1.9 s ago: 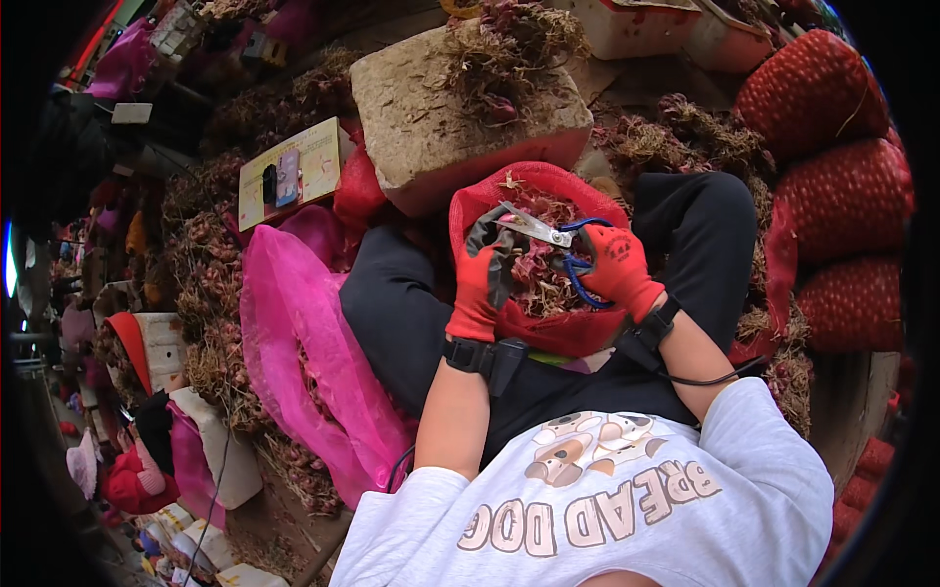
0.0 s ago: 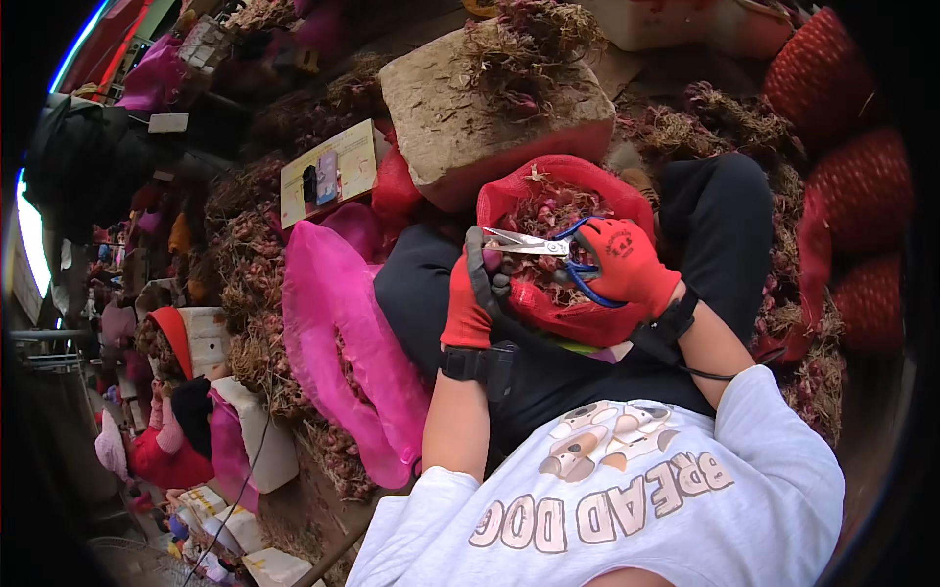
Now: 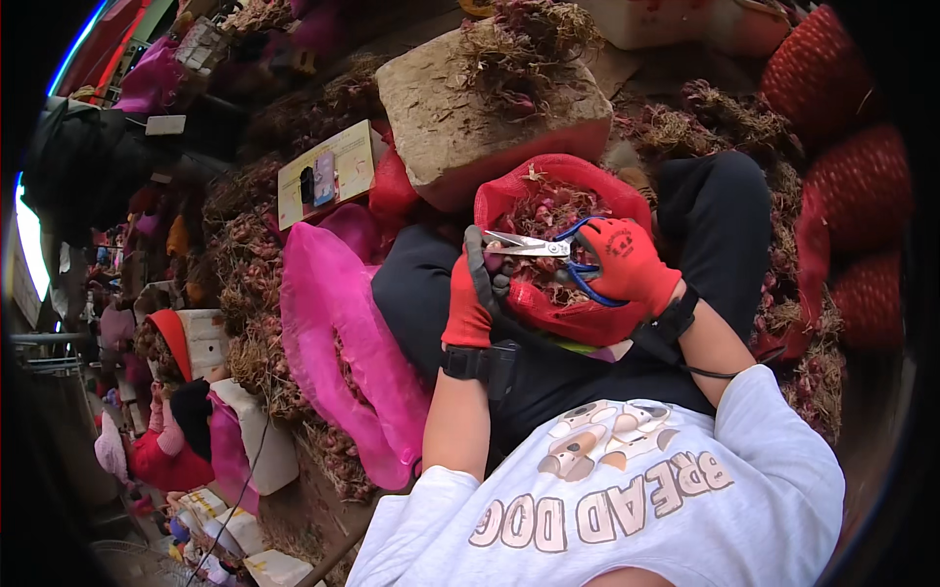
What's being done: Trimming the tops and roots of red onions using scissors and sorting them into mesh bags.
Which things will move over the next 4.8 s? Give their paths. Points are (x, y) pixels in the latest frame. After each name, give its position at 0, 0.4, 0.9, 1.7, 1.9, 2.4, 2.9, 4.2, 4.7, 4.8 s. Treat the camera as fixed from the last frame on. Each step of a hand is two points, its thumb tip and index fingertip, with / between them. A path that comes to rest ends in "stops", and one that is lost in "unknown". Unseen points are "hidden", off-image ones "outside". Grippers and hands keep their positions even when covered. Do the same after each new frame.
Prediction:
blue-handled scissors: (560, 249) (572, 246) (584, 234) (610, 187) (613, 183) (615, 181) (612, 185) hidden hidden hidden
purple-red onion: (493, 257) (502, 256) (510, 246) hidden hidden hidden hidden hidden hidden hidden
left hand: (469, 225)/(495, 243) (479, 223)/(513, 246) (485, 221)/(513, 225) (328, 355)/(320, 340) (506, 263)/(502, 241) (549, 232)/(534, 203) (556, 225)/(542, 202) (571, 221)/(558, 207) (567, 202)/(563, 201) (572, 195)/(569, 195)
right hand: (569, 271)/(579, 241) (597, 265)/(603, 245) (586, 254)/(600, 244) (609, 209)/(620, 197) (614, 203)/(624, 192) (619, 204)/(627, 194) (609, 199)/(620, 199) (578, 234)/(573, 232) (593, 213)/(582, 203) (585, 216)/(574, 209)

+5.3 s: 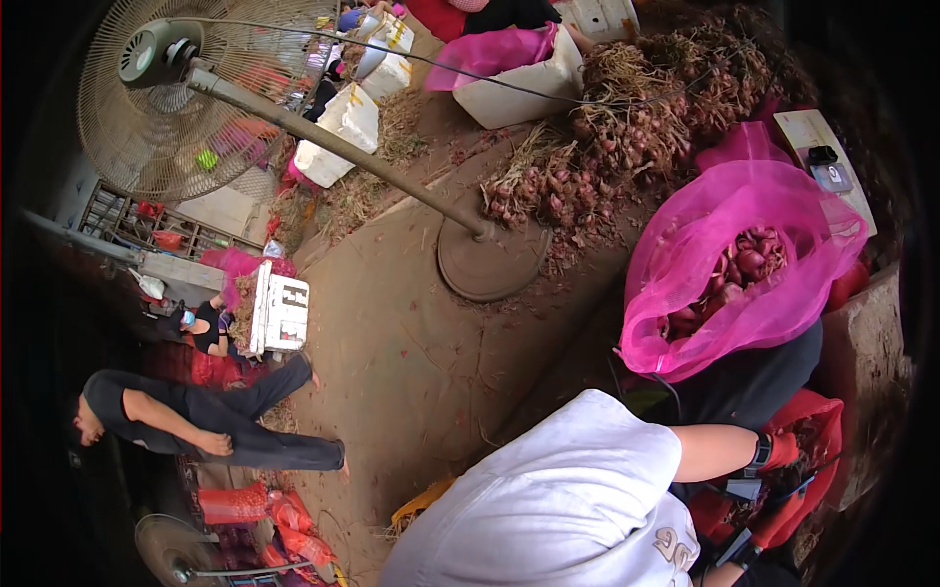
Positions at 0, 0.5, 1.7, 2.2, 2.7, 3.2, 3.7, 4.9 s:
blue-handled scissors: hidden hidden (820, 506) (816, 494) (794, 498) (787, 505) (784, 497) (792, 502)
small red onion: hidden hidden (809, 484) (802, 477) (817, 450) (815, 455) (817, 450) (823, 450)
left hand: (781, 461)/(782, 456) (796, 477)/(807, 469) (805, 482)/(816, 480) (791, 481)/(799, 477) (820, 445)/(823, 447) (805, 455)/(821, 451) (805, 454)/(827, 444) (830, 434)/(830, 442)
right hand: (786, 478)/(790, 469) (791, 492)/(799, 481) (807, 499)/(804, 486) (807, 487)/(808, 479) (778, 509)/(790, 514) (773, 510)/(775, 517) (770, 504)/(779, 510) (779, 501)/(784, 508)

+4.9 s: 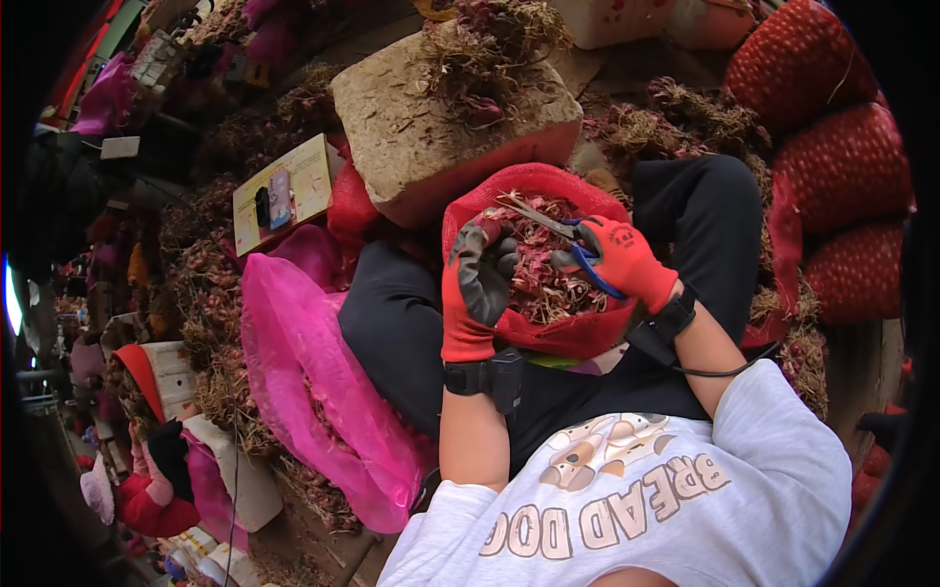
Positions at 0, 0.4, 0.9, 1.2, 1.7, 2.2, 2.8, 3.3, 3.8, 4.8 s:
blue-handled scissors: (566, 232) (555, 239) (554, 238) (553, 238) (560, 242) (556, 239) (553, 239) (569, 221) (551, 221) (580, 176)
small red onion: (492, 229) (482, 241) (488, 243) (497, 240) (500, 238) (495, 232) (492, 231) (504, 230) (533, 253) hidden
left hand: (470, 233)/(485, 216) (456, 233)/(478, 228) (466, 237)/(483, 233) (485, 240)/(496, 231) (492, 246)/(495, 225) (489, 237)/(486, 221) (492, 243)/(475, 210) (513, 245)/(490, 207) (548, 254)/(545, 238) (323, 436)/(317, 427)
right hand: (563, 262)/(576, 236) (558, 266)/(573, 234) (563, 259)/(575, 233) (566, 261)/(575, 234) (575, 269)/(581, 248) (568, 260)/(577, 239) (558, 263)/(569, 241) (564, 237)/(559, 251) (546, 263)/(531, 265) (575, 197)/(585, 191)

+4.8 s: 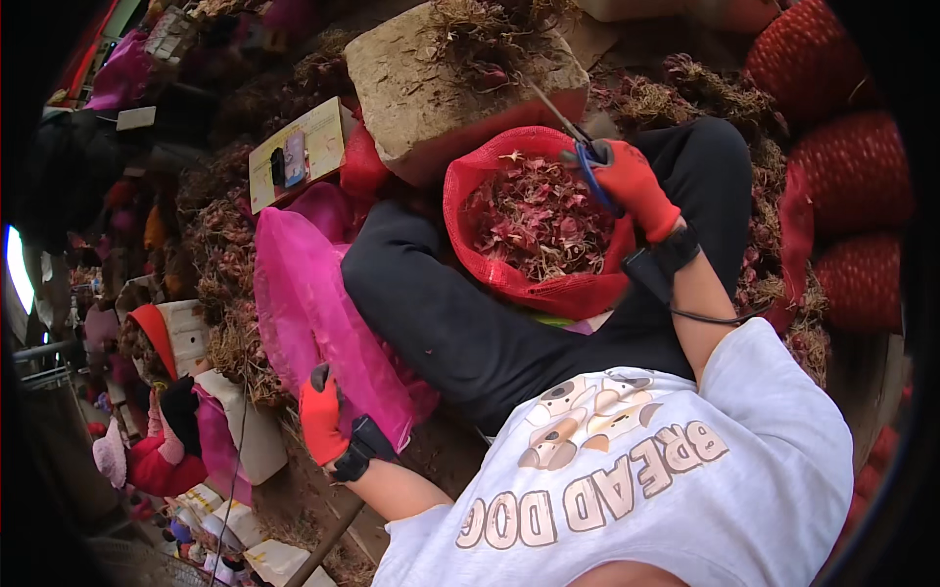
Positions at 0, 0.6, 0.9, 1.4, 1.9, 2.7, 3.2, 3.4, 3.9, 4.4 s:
blue-handled scissors: (580, 139) (587, 52) (570, 51) (550, 76) (512, 100) (524, 115) (554, 152) (549, 149) (542, 165) (541, 166)
plump red onion: (491, 73) (491, 73) (482, 83) (458, 92) (437, 107) (522, 181) (530, 208) (524, 205) (515, 206) (514, 207)
left hand: (325, 377)/(320, 369) (556, 230)/(534, 210) (501, 82)/(476, 92) (460, 91)/(455, 89) (434, 102)/(437, 101) (540, 194)/(513, 163) (530, 210)/(534, 200) (531, 207)/(537, 200) (526, 202)/(538, 194) (531, 217)/(523, 198)
right hand: (573, 159)/(585, 155) (607, 76)/(618, 63) (591, 77)/(606, 64) (560, 94)/(579, 89) (520, 103)/(524, 129) (528, 149)/(523, 152) (547, 189)/(540, 177) (546, 185)/(539, 177) (530, 193)/(532, 177) (526, 201)/(527, 188)

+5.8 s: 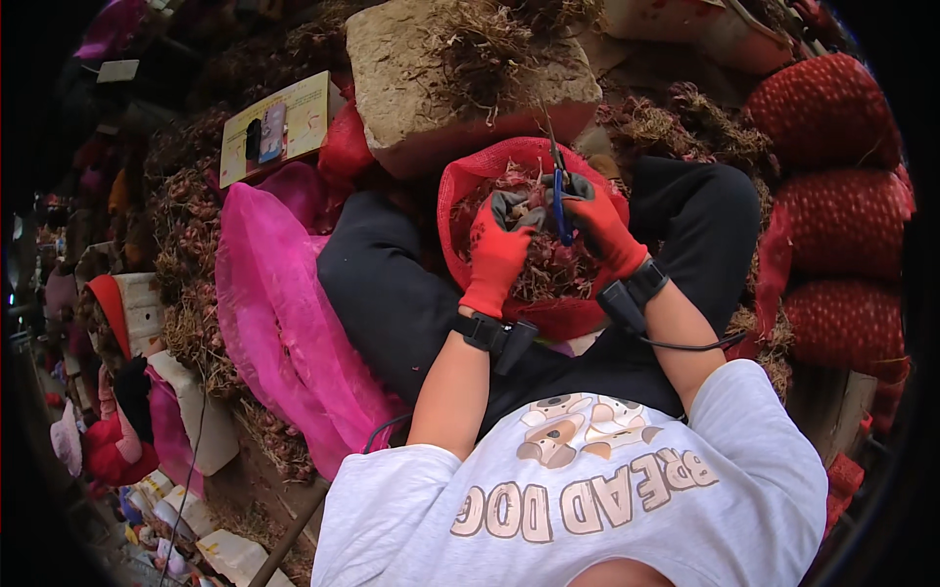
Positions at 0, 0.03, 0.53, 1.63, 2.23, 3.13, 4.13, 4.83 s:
blue-handled scissors: (558, 169) (558, 169) (583, 149) (551, 185) (600, 157) (543, 172) (575, 263) (563, 254)
plump red onion: (526, 207) (526, 207) (555, 184) (530, 207) (509, 202) (526, 227) (515, 217) (524, 226)
left hand: (536, 222)/(527, 194) (534, 224)/(524, 197) (524, 215)/(497, 197) (528, 220)/(539, 220) (483, 195)/(520, 195) (516, 238)/(524, 227) (515, 218)/(511, 202) (527, 233)/(521, 213)
right hand: (555, 195)/(545, 184) (553, 195)/(545, 186) (572, 180)/(559, 154) (537, 206)/(529, 186) (582, 175)/(573, 167) (544, 197)/(552, 183) (577, 280)/(577, 284) (557, 280)/(574, 270)

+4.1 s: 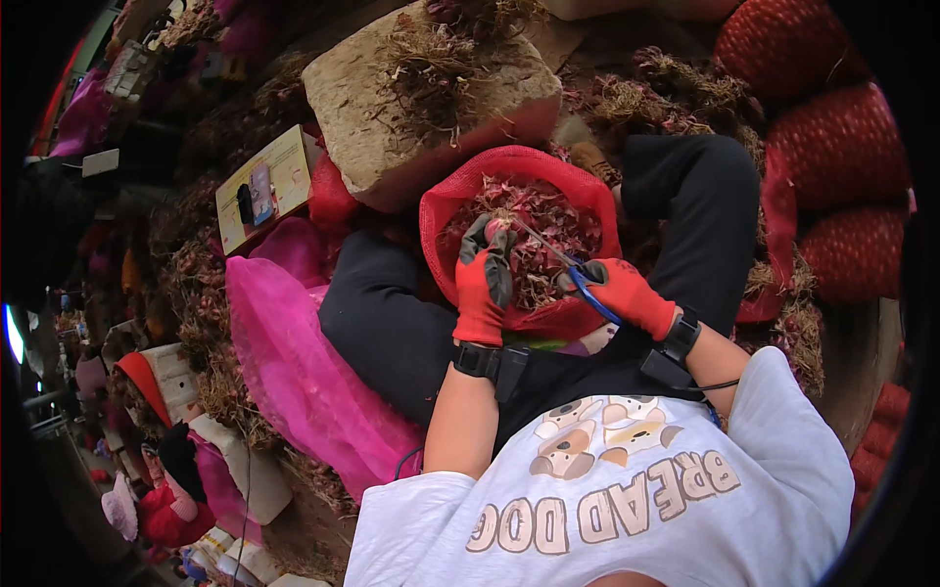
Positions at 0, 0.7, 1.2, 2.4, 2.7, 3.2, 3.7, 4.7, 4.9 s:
blue-handled scissors: (567, 263) (555, 255) (560, 252) (562, 251) (570, 229) (530, 194) (560, 151) (532, 195) (524, 202)
plump red onion: (499, 230) (510, 236) (505, 238) (498, 234) (510, 232) (506, 234) (352, 305) hidden hidden
left hand: (499, 231)/(492, 216) (514, 244)/(505, 225) (510, 250)/(495, 225) (488, 233)/(486, 220) (496, 238)/(497, 219) (503, 244)/(505, 229) (338, 340)/(322, 316) (504, 222)/(500, 225) (512, 231)/(515, 225)
right hand: (571, 280)/(574, 282) (553, 283)/(570, 269) (561, 276)/(578, 267) (569, 271)/(584, 258) (564, 252)/(570, 253) (530, 236)/(518, 229) (554, 184)/(557, 169) (530, 218)/(532, 218) (523, 224)/(521, 219)

